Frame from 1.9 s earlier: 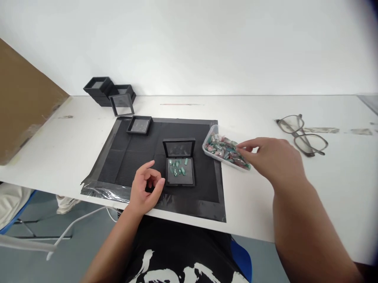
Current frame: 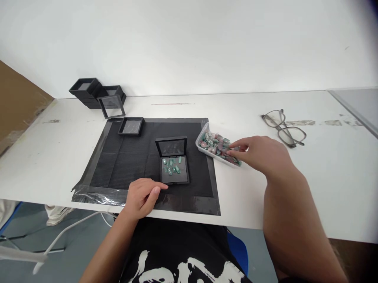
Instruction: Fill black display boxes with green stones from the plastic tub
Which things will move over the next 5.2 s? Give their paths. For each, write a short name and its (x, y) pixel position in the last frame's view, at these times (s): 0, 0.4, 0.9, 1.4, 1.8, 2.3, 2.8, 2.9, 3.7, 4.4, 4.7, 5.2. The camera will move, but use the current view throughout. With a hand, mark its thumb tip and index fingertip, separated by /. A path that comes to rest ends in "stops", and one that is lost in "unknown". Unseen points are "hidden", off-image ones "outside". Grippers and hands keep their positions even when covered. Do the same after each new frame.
slender green stone: hidden (228, 149) (238, 135) (236, 149) (222, 162) (181, 170) (184, 169) (184, 170) (179, 170) stops
left hand: (157, 188)/(166, 188) (158, 186)/(167, 187) (157, 181)/(165, 182) (149, 173)/(159, 179) (149, 170)/(158, 176) (157, 171)/(160, 175) (158, 173)/(161, 175) (158, 173)/(161, 176) (159, 177)/(163, 178) stops
right hand: (229, 151)/(231, 151) (230, 149)/(230, 151) (239, 131)/(241, 138) (237, 138)/(233, 150) (221, 152)/(220, 167) (184, 169)/(187, 173) (186, 171)/(187, 168) (187, 172)/(185, 169) (182, 166)/(187, 174) (187, 172)/(178, 167) (185, 173)/(177, 170) (185, 172)/(180, 169)

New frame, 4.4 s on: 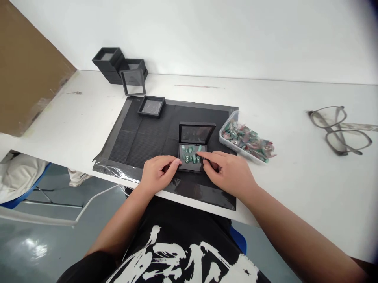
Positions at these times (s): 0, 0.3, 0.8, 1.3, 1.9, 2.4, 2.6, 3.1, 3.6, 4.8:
slender green stone: (198, 159) (198, 159) (198, 159) (201, 158) (268, 176) (284, 179) (226, 159) (201, 157) (199, 157) (198, 159)
right hand: (207, 161)/(196, 154) (204, 162)/(195, 157) (204, 161)/(198, 157) (204, 160)/(201, 157) (267, 183)/(267, 172) (272, 184)/(271, 171) (227, 164)/(222, 155) (204, 158)/(203, 157) (201, 158)/(205, 162) (208, 161)/(201, 159)

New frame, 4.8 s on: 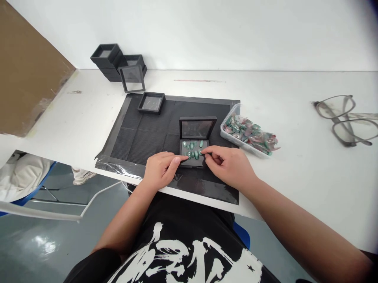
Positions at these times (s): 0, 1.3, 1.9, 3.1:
black hinged display box: (195, 143) (196, 150) (197, 157) (132, 132)
left hand: (178, 158)/(187, 158) (190, 136)/(188, 129) (193, 195)/(198, 165) (132, 143)/(135, 140)
right hand: (209, 156)/(202, 155) (214, 148)/(221, 124) (203, 170)/(203, 171) (199, 167)/(192, 165)

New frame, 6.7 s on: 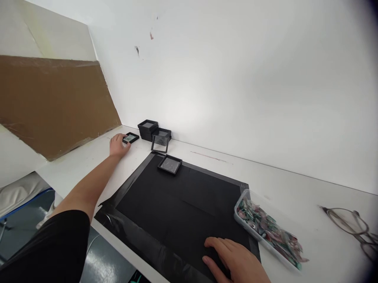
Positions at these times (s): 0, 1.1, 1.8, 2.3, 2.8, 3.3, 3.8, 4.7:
black hinged display box: (169, 165) (201, 201) (205, 234) (210, 230) (217, 242) (210, 256) (205, 228) (214, 244)
left hand: (129, 142)/(127, 137) (204, 222)/(205, 217) (200, 277)/(230, 234) (204, 232)/(225, 217) (201, 236)/(231, 230) outside/(227, 218) (211, 239)/(197, 212) outside/(223, 215)
right hand: (207, 253)/(202, 249) (211, 234)/(210, 221) (220, 230)/(216, 233) (229, 230)/(218, 214) (220, 244)/(219, 215) (218, 252)/(214, 222) (209, 234)/(209, 237) (219, 240)/(219, 246)

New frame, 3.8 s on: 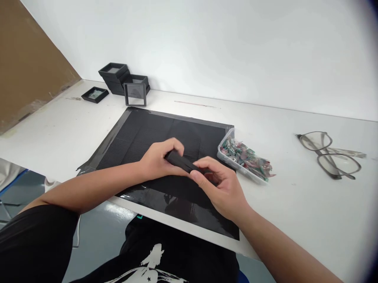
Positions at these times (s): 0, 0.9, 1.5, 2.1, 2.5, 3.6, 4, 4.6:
black hinged display box: (186, 167) (193, 177) (194, 178) (194, 166) (182, 159) (175, 150) (180, 152) (180, 154)
left hand: (192, 175)/(179, 156) (183, 219)/(204, 149) (194, 210)/(208, 152) (186, 201)/(200, 137) (172, 154)/(186, 137) (178, 138)/(174, 115) (179, 139)/(174, 116) (179, 141)/(173, 112)
right hand: (191, 171)/(191, 173) (199, 174)/(199, 178) (197, 176)/(198, 172) (207, 166)/(208, 168) (200, 177)/(197, 179) unknown

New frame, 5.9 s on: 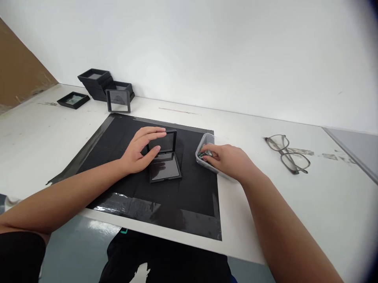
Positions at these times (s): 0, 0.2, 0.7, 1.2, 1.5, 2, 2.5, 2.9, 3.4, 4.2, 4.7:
oval green stone: hidden (204, 152) (212, 153) (218, 150) (217, 146) (219, 148) (236, 144) (236, 143) (174, 196) (168, 183) (173, 173)
left hand: (158, 148)/(167, 135) (158, 145)/(164, 134) (157, 142)/(161, 131) (161, 149)/(159, 122) (163, 151)/(162, 124) (163, 153)/(165, 132) (163, 154)/(166, 135) (162, 151)/(159, 125) (173, 192)/(179, 188) (167, 185)/(164, 184) (165, 181)/(167, 179)
right hand: (206, 156)/(204, 155) (205, 156)/(208, 159) (211, 156)/(218, 158) (216, 151)/(224, 158) (218, 147)/(222, 155) (221, 151)/(225, 151) (231, 135)/(236, 147) (239, 136)/(239, 147) (175, 194)/(177, 195) (167, 191)/(167, 178) (173, 179)/(167, 168)

